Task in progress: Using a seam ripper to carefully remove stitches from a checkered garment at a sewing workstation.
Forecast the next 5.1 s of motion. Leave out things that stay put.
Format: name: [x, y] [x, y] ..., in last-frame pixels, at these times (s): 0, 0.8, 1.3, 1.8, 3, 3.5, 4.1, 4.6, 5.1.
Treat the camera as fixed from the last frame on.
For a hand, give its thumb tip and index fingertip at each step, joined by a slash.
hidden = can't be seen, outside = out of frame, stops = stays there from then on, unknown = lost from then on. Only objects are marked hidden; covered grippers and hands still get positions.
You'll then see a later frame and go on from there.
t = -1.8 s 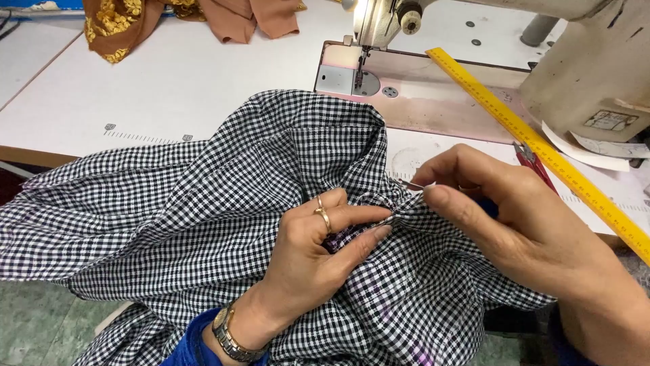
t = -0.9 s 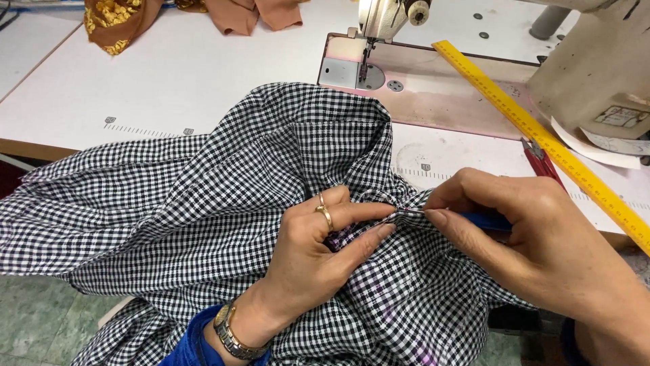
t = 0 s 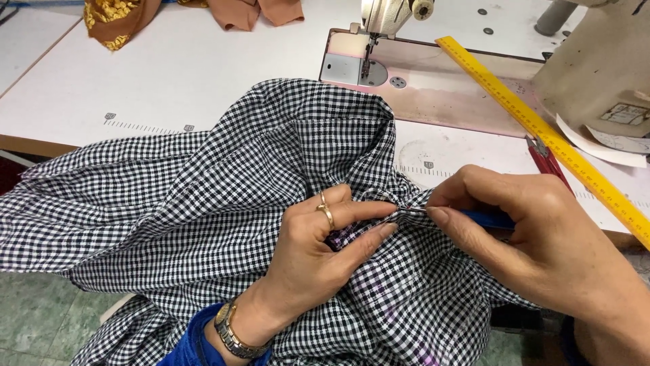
blue seam ripper: [477, 217] [476, 216] [477, 216] [488, 223] [476, 215] [478, 215] [447, 199] [450, 196] [480, 224]
right hand: [435, 218]/[436, 222] [434, 216]/[435, 222] [436, 215]/[436, 221] [442, 221]/[441, 223] [438, 217]/[440, 222] [437, 215]/[436, 218] [404, 221]/[406, 217] [408, 210]/[413, 215] [434, 224]/[437, 228]

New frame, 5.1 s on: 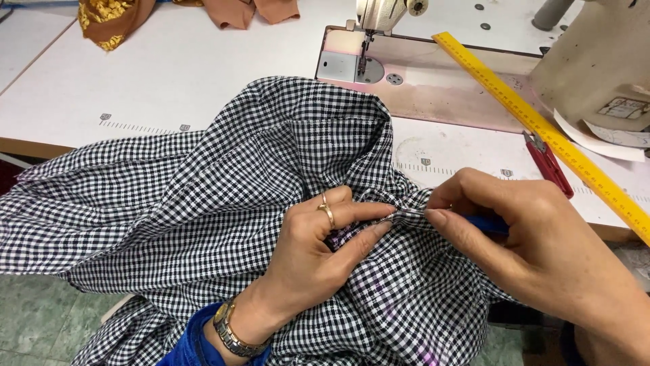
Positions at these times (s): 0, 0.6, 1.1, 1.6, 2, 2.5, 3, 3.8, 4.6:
blue seam ripper: [477, 223] [477, 221] [494, 225] [476, 218] [474, 217] [481, 212] [474, 213] stops
right hand: [431, 222]/[434, 226] [432, 219]/[435, 223] [444, 224]/[437, 223] [433, 216]/[434, 220] [432, 213]/[431, 217] [438, 208]/[437, 209] [430, 210]/[434, 214] [426, 216]/[434, 216] [428, 215]/[435, 214]

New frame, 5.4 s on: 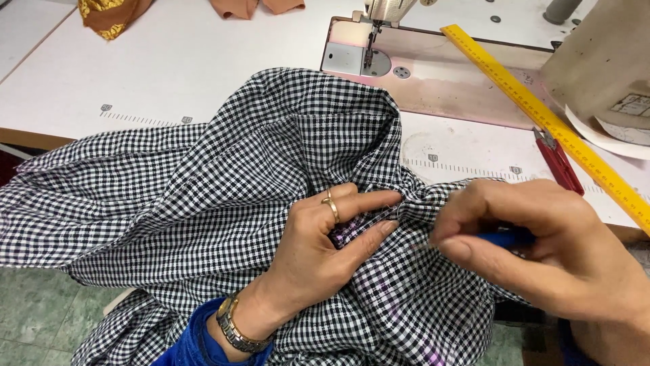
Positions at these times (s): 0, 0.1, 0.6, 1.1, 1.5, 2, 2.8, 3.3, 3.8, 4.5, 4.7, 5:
blue seam ripper: [493, 238] [492, 232] [478, 215] [484, 212] [482, 210] [482, 211] [481, 221] [487, 216] [485, 214] [488, 212] [484, 211] [497, 236]
right hand: [448, 245]/[448, 249] [447, 235]/[447, 238] [434, 215]/[437, 215] [442, 208]/[445, 208] [440, 207]/[444, 209] [440, 208]/[444, 208] [436, 221]/[437, 220] [444, 211]/[446, 211] [440, 209]/[443, 208] [443, 206]/[446, 206] [438, 209]/[442, 206] [448, 243]/[444, 240]

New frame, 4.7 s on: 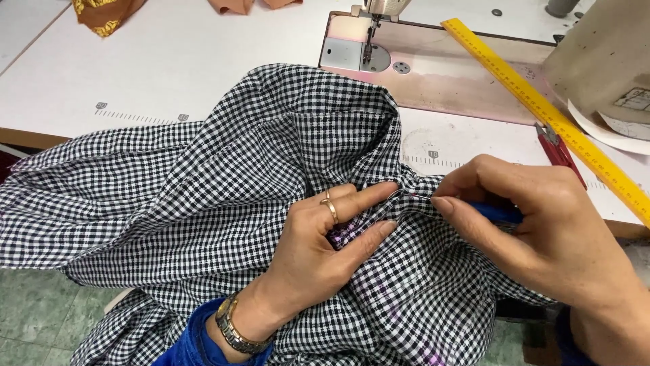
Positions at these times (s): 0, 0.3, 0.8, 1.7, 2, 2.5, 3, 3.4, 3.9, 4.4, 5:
blue seam ripper: [485, 210] [499, 238] [489, 211] [494, 216] [486, 210] [494, 223] [487, 209] [489, 213] [477, 207] [486, 208] [490, 233]
right hand: [439, 208]/[442, 205] [449, 244]/[444, 241] [443, 208]/[446, 204] [446, 212]/[449, 211] [440, 209]/[445, 204] [447, 221]/[449, 221] [440, 205]/[447, 204] [442, 211]/[445, 211] [435, 203]/[441, 200] [441, 204]/[445, 203] [444, 239]/[441, 234]

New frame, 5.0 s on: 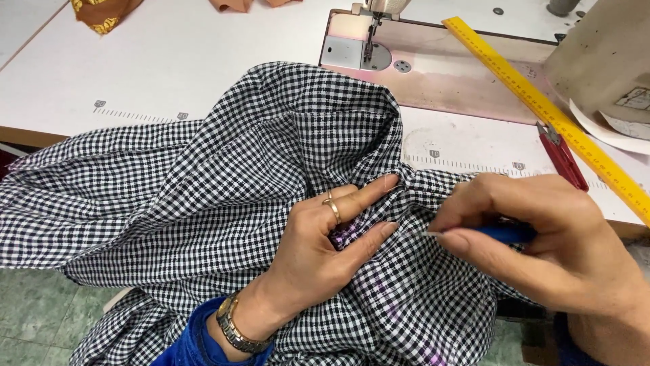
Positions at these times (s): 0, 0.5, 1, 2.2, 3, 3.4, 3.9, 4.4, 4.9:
blue seam ripper: [492, 234] [486, 208] [475, 210] [508, 233] [493, 249] [490, 207] [489, 206] [514, 236] [491, 209]
right hand: [445, 239]/[442, 234] [441, 202]/[446, 201] [433, 207]/[437, 206] [456, 239]/[455, 236] [447, 258]/[447, 260] [444, 201]/[449, 199] [446, 201]/[450, 199] [461, 240]/[461, 246] [445, 202]/[451, 201]

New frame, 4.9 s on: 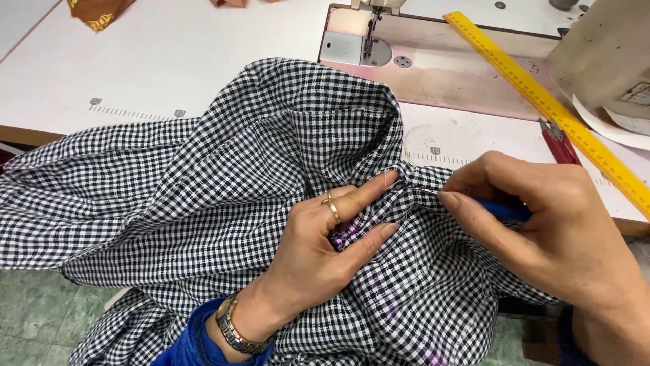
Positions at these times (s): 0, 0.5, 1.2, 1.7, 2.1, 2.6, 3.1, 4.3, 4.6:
blue seam ripper: [493, 208] [492, 206] [494, 208] [489, 205] [494, 206] [484, 205] [497, 207] [510, 227] [505, 208]
right hand: [446, 201]/[452, 201] [446, 201]/[453, 197] [450, 201]/[453, 200] [444, 200]/[450, 197] [449, 200]/[455, 197] [439, 199]/[445, 197] [450, 198]/[454, 199] [460, 225]/[457, 227] [456, 198]/[459, 202]

